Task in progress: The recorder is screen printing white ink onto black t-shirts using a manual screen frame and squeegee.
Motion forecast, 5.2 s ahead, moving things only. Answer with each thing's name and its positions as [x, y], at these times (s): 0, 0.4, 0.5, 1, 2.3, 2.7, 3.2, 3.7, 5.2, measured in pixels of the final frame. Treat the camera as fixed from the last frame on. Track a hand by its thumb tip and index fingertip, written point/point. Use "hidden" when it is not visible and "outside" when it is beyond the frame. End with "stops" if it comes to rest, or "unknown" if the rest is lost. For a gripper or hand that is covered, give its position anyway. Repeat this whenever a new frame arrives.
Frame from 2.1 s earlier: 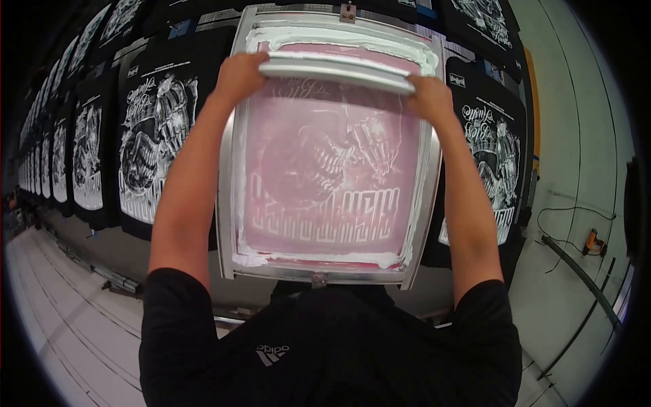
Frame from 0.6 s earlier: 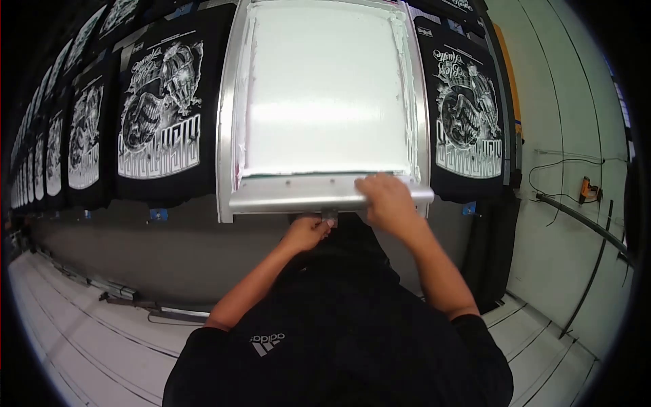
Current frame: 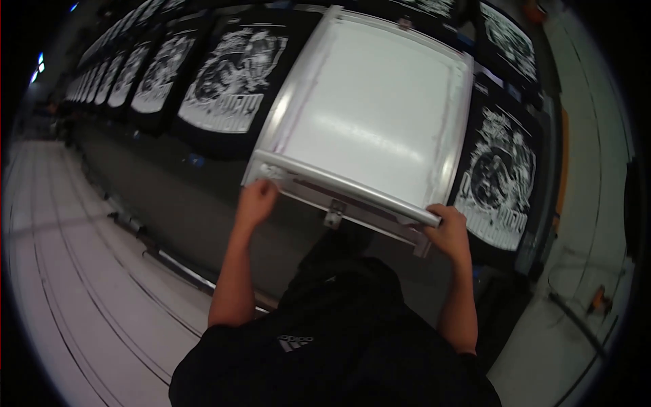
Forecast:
aluminum screen printing frame: [368, 120] [383, 120] [400, 128] [490, 181] [488, 177] [483, 179] stops
aluminum-handled squeegee: [346, 191] [369, 179] [389, 195] [485, 241] [485, 230] [499, 243] [512, 122] [500, 253] [491, 259]
left hand: [278, 184]/[272, 188] [268, 140]/[271, 136] [282, 156]/[284, 150] [424, 206]/[415, 197] [431, 198]/[418, 188] [466, 226]/[468, 218] [475, 106]/[480, 97] [455, 243]/[464, 231] [445, 251]/[457, 239]
right hand: [427, 227]/[431, 209] [444, 216]/[447, 204] [464, 232]/[468, 220] [529, 269]/[531, 259] [528, 259]/[530, 250] [526, 266]/[525, 257] [539, 150]/[539, 141] [529, 270]/[530, 260] [521, 277]/[519, 265]

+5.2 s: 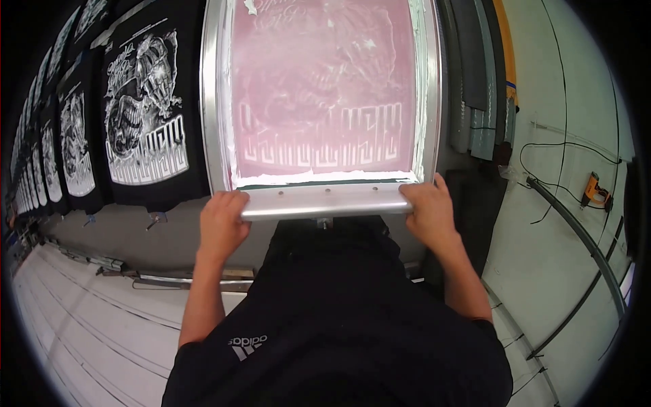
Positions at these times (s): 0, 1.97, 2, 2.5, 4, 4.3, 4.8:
aluminum screen printing frame: [321, 86] [321, 86] [321, 86] [321, 86] [318, 72] [329, 68] [405, 68]
aluminum-handled squeegee: [327, 202] [323, 43] [321, 29] outside [325, 202] [333, 165] [431, 154]
left hand: [240, 217]/[246, 198] [235, 63]/[242, 47] [237, 39]/[243, 25] outside [326, 221]/[315, 218] [199, 188]/[200, 187] [298, 163]/[289, 146]
right hand: [414, 208]/[405, 190] [409, 71]/[400, 52] [408, 49]/[399, 32] outside [378, 209]/[372, 190] [416, 180]/[419, 166] [511, 182]/[514, 165]

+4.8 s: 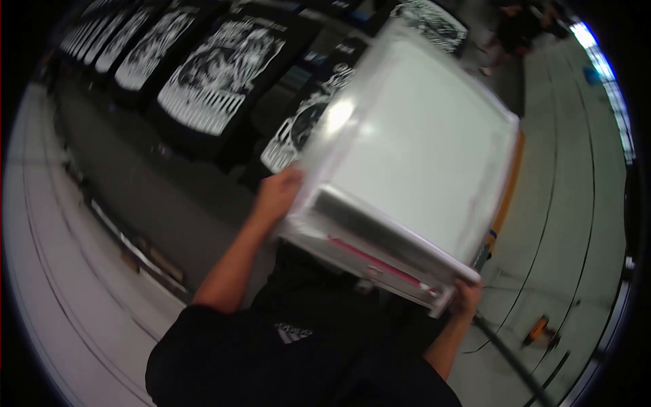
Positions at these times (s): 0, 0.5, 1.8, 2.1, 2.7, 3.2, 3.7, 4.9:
aluminum screen printing frame: [407, 168] [521, 182] [438, 23] [430, 33] [414, 67] [403, 92] [396, 94] [386, 101]
aluminum-handled squeegee: [395, 239] [510, 250] [477, 58] [461, 58] [447, 72] [432, 70] [421, 71] [424, 70]
left hand: [300, 177]/[301, 165] [474, 200]/[462, 181] [463, 103]/[451, 103] [445, 95]/[434, 95] [468, 119]/[460, 124] [466, 114]/[461, 119] [461, 109]/[456, 111] [458, 96]/[458, 106]
right hand: [456, 282]/[463, 270] [547, 286]/[551, 275] [501, 37]/[494, 30] [488, 39]/[482, 33] [447, 37]/[443, 33] [415, 36]/[409, 37] [402, 36]/[395, 38] [403, 36]/[401, 38]

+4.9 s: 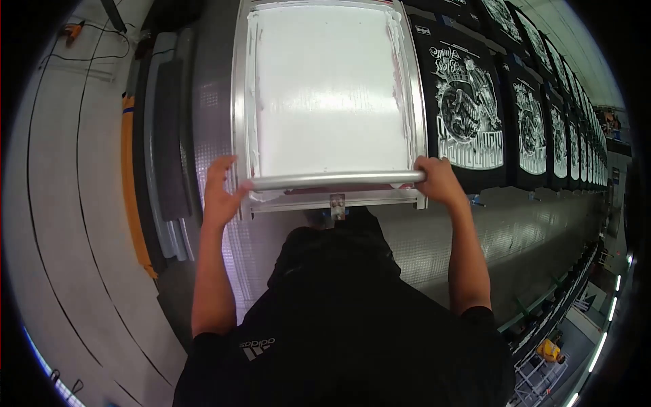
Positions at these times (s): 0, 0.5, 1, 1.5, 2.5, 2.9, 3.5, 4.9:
aluminum-handled squeegee: [335, 181] [332, 75] [323, 58] [337, 195] [323, 8] [339, 188] [324, 78] [325, 67]
left hand: [249, 179]/[234, 158] [258, 85]/[257, 77] [258, 77]/[260, 60] [267, 211]/[267, 196] [268, 20]/[263, 12] [262, 208]/[267, 192] [259, 96]/[262, 80] [258, 81]/[261, 67]
right hand: [417, 182]/[416, 172] [414, 85]/[408, 80] [391, 65]/[385, 58] [413, 196]/[404, 182] [390, 15]/[380, 7] [415, 189]/[405, 176] [398, 89]/[388, 75] [396, 79]/[387, 67]

